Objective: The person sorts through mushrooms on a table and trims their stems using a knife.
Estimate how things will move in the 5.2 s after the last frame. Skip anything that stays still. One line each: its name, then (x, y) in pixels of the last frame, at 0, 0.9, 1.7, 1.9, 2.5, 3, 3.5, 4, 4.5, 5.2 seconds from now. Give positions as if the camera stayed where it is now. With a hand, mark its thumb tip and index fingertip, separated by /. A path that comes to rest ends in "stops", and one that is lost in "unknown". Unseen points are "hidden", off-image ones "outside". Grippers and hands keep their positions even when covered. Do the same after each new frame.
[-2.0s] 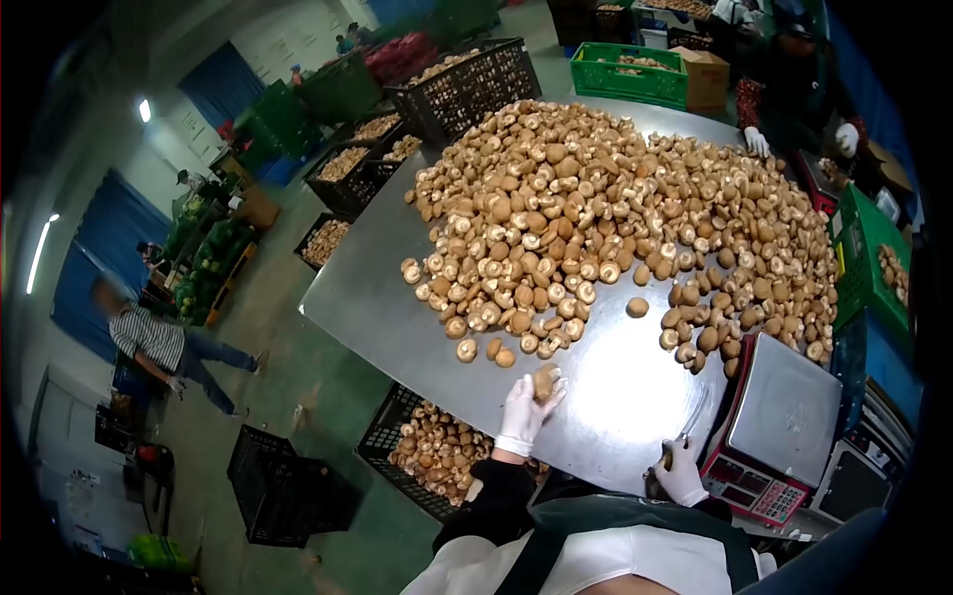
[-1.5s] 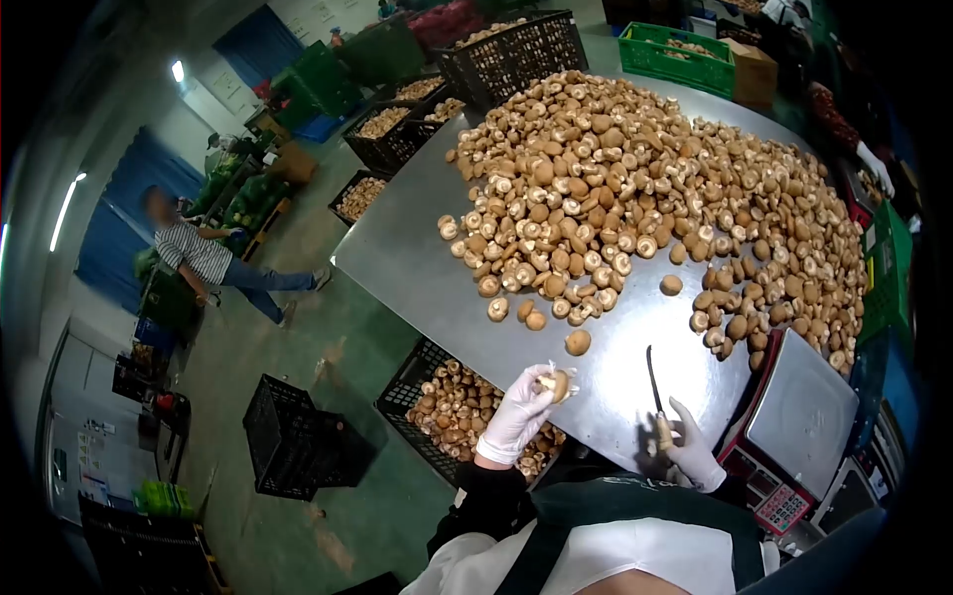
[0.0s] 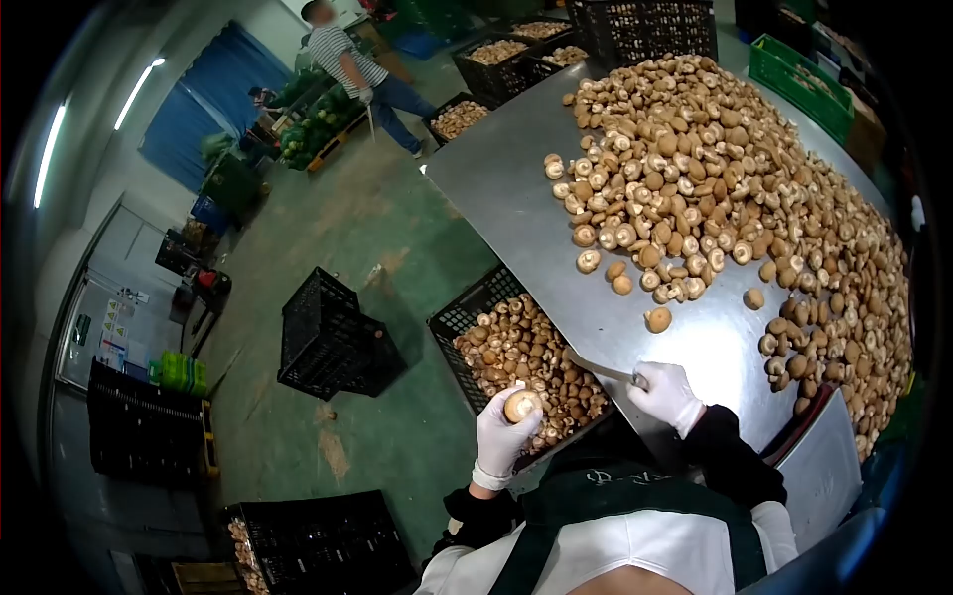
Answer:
curved knife: (608, 370) (563, 412) (687, 428) (689, 431) (690, 434) hidden hidden hidden hidden hidden
brown mushroom: (521, 406) (538, 401) (650, 339) (751, 318) (773, 308) hidden hidden hidden hidden hidden
brown mushroom: hidden hidden hidden hidden hidden hidden hidden hidden (781, 257) (725, 330)
left hand: (541, 409)/(527, 387) (556, 419)/(533, 385) (671, 353)/(655, 326) (755, 349)/(745, 293) (661, 326)/(648, 266) (769, 295)/(773, 237) (839, 301)/(842, 273) (786, 242)/(795, 222) (779, 276)/(781, 251) (806, 292)/(819, 275)
right hand: (630, 385)/(641, 387) (592, 422)/(604, 419) (695, 460)/(698, 455) (696, 462)/(698, 457) (739, 408)/(781, 391) (775, 320)/(821, 326) (831, 310)/(851, 320) (797, 327)/(806, 317) (696, 447)/(704, 428) (693, 452)/(691, 443)

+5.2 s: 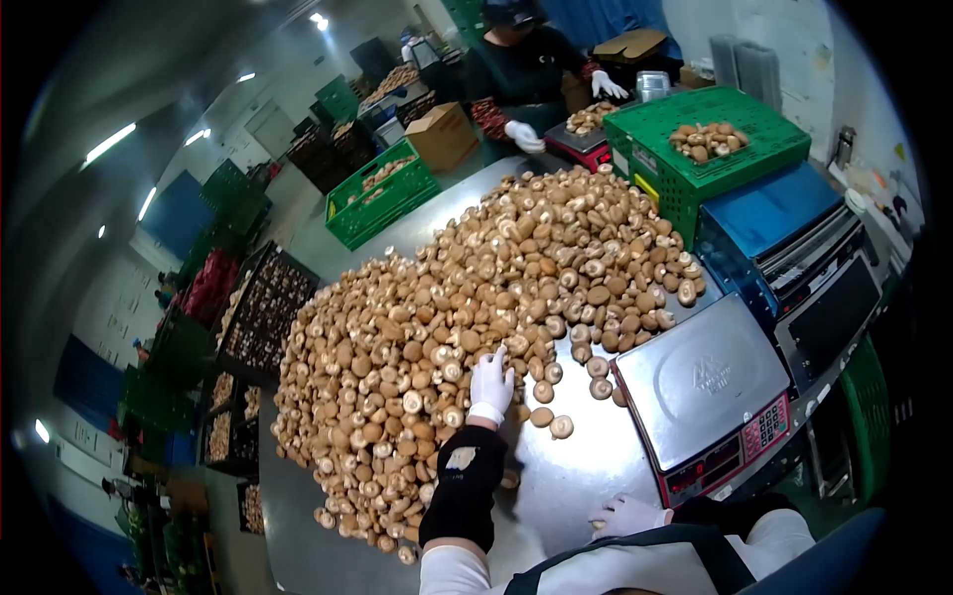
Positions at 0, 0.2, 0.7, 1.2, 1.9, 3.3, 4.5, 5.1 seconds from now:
curved knife: hidden hidden (574, 516) (589, 480) (636, 491) (536, 551) outside (567, 503)
brown mushroom: hidden hidden (510, 356) (509, 484) (593, 516) (558, 571) outside hidden
left hand: (512, 371)/(502, 348) (523, 361)/(517, 330) (507, 368)/(500, 353) (502, 490)/(503, 476) (515, 380)/(512, 366) (558, 588)/(551, 570) outside (552, 547)/(525, 527)
right hand: (606, 538)/(598, 535) (606, 533)/(597, 530) (602, 518)/(589, 509) (604, 502)/(595, 501) (639, 516)/(634, 511) (555, 578)/(548, 569) (549, 581)/(550, 574) (567, 516)/(568, 518)

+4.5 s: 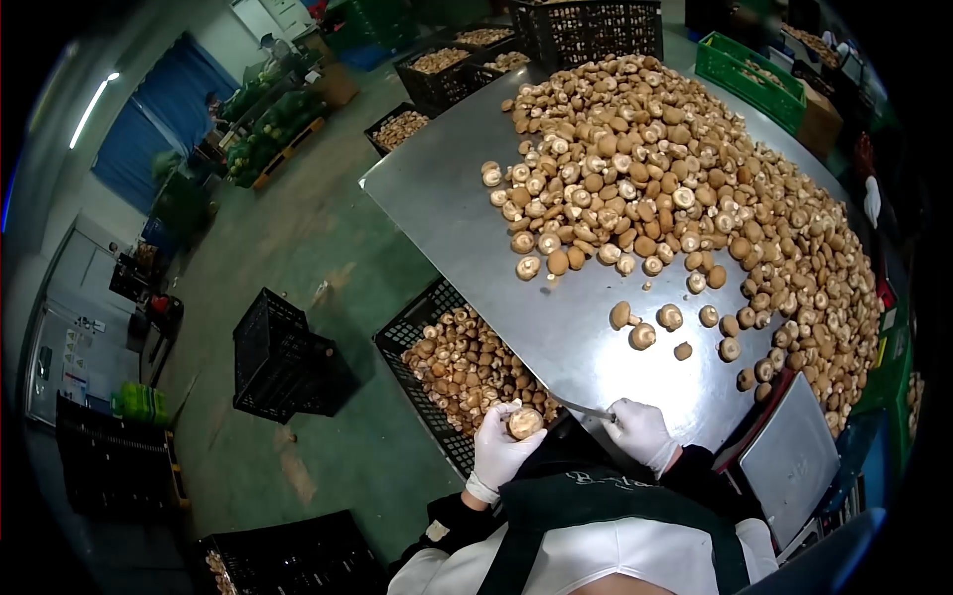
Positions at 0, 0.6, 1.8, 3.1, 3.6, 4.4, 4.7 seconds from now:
curved knife: (584, 408) (713, 393) (638, 383) (635, 376) (682, 396) (686, 369) (664, 402)
long-stemmed brown mushroom: (621, 314) (621, 314) (579, 372) hidden hidden hidden hidden
brown mushroom: (642, 336) (642, 336) (642, 336) (601, 352) hidden hidden hidden
brown mushroom: (670, 317) (670, 317) (670, 317) (670, 317) (673, 318) (656, 384) (656, 387)
left hand: (541, 430)/(522, 409) (649, 403)/(657, 366) (583, 382)/(579, 358) (603, 365)/(605, 326) (673, 339)/(674, 311) (661, 395)/(659, 386) (661, 393)/(659, 388)
right hand: (607, 422)/(615, 419) (698, 400)/(683, 403) (653, 403)/(656, 388) (655, 404)/(653, 394) (685, 423)/(685, 412) (672, 400)/(667, 396) (676, 423)/(680, 413)

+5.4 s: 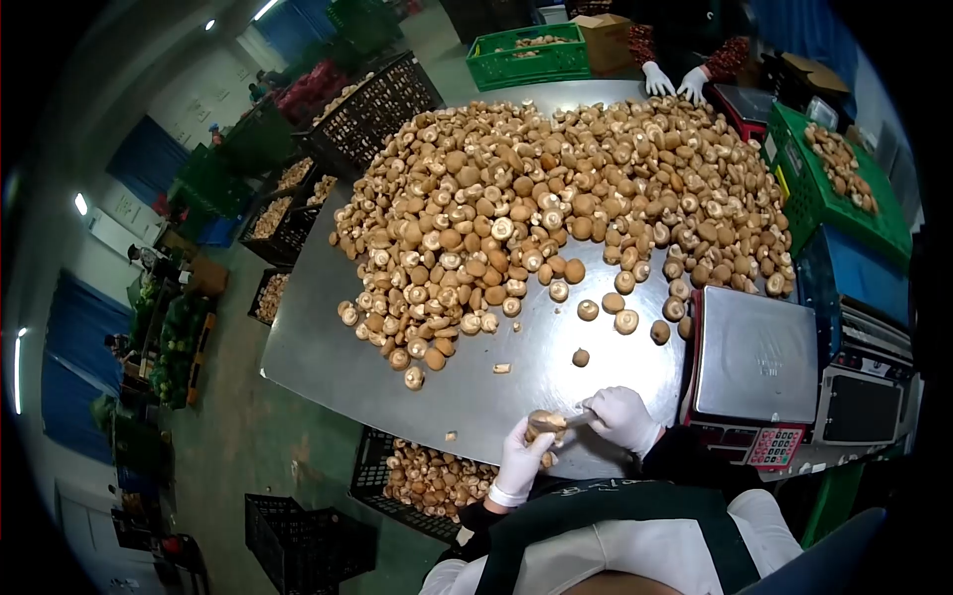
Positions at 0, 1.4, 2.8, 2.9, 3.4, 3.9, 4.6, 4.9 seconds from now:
curved knife: (578, 419) (548, 427) (612, 377) (615, 389) (615, 403) (629, 388) (628, 395) (628, 379)
brown mushroom: (546, 424) (538, 421) (591, 395) (584, 397) (588, 401) (590, 348) hidden hidden
brown mushroom: (588, 309) (588, 309) (588, 309) (588, 309) (588, 309) (588, 309) (590, 314) (590, 359)
left hand: (551, 430)/(554, 419) (552, 425)/(522, 410) (589, 410)/(595, 392) (581, 411)/(592, 396) (583, 411)/(594, 403) (588, 351)/(589, 356) (595, 323)/(592, 298) (601, 364)/(590, 345)
right hand: (588, 418)/(590, 408) (568, 437)/(567, 429) (601, 414)/(596, 413) (603, 408)/(595, 417) (604, 409)/(592, 418) (619, 416)/(610, 413) (622, 424)/(615, 424) (621, 409)/(620, 403)

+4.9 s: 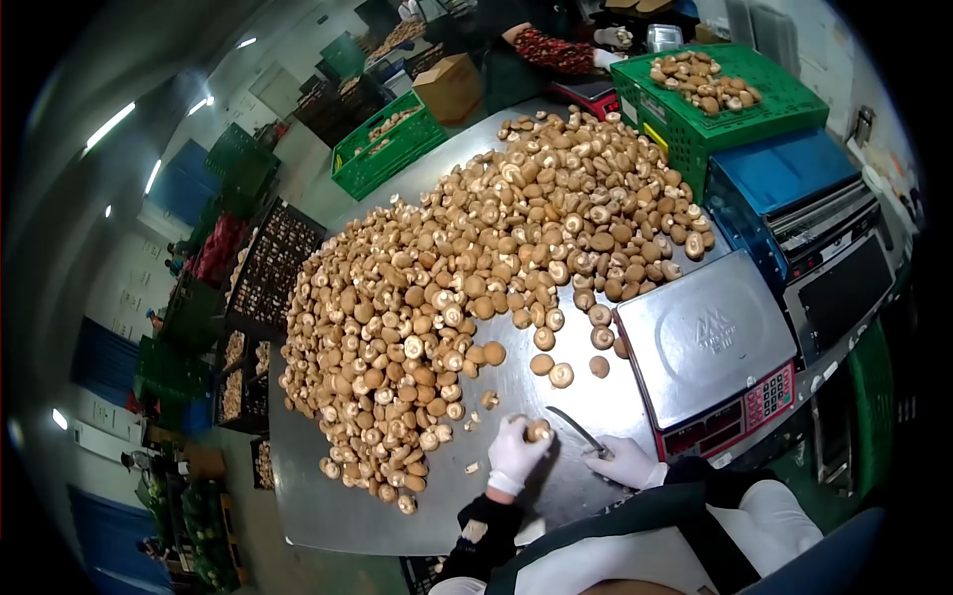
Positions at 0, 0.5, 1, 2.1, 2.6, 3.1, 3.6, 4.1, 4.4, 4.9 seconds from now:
curved knife: (581, 431) (556, 470) (558, 473) (600, 450) (595, 445) (596, 446) (558, 487) (572, 455) (546, 494) (569, 473)
brown mushroom: (538, 431) (563, 503) (551, 500) (535, 414) hidden hidden hidden hidden hidden hidden
brown mushroom: hidden hidden hidden hidden hidden (528, 336) (550, 478) (528, 504) (533, 491) (492, 499)
left hand: (548, 432)/(531, 419) (579, 506)/(570, 487) (567, 507)/(568, 493) (536, 389)/(543, 391) (565, 312)/(563, 303) (538, 333)/(533, 322) (561, 487)/(554, 465) (540, 512)/(528, 489) (546, 502)/(532, 479) (512, 499)/(478, 496)
right hand: (586, 462)/(586, 454) (575, 499)/(578, 502) (572, 492)/(570, 485) (609, 474)/(612, 477) (604, 469)/(607, 474) (605, 469)/(610, 478) (590, 483)/(590, 477) (600, 457)/(602, 455) (574, 492)/(578, 486) (595, 479)/(601, 475)

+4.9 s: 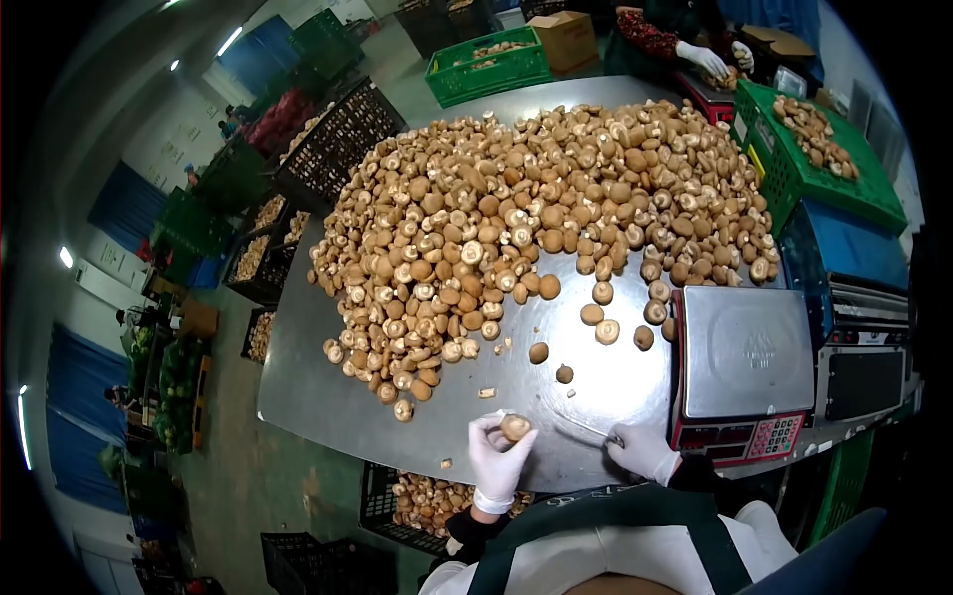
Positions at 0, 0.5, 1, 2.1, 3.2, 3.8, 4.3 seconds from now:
curved knife: (588, 428) (602, 441) (581, 435) (591, 437) (584, 436) (604, 416) (504, 390)
handful of brown mushrooms: (600, 323) (600, 323) (600, 323) (556, 305) hidden hidden hidden
left hand: (535, 434)/(502, 419) (579, 259)/(565, 244) (572, 389)/(574, 360) (549, 309)/(554, 291) (456, 420)/(448, 406) (516, 349)/(508, 340) (434, 478)/(432, 477)
right hand: (609, 445)/(613, 443) (612, 459)/(616, 460) (606, 454)/(612, 447) (556, 313)/(562, 283) (612, 452)/(616, 444) (611, 446)/(618, 438) (524, 417)/(521, 403)

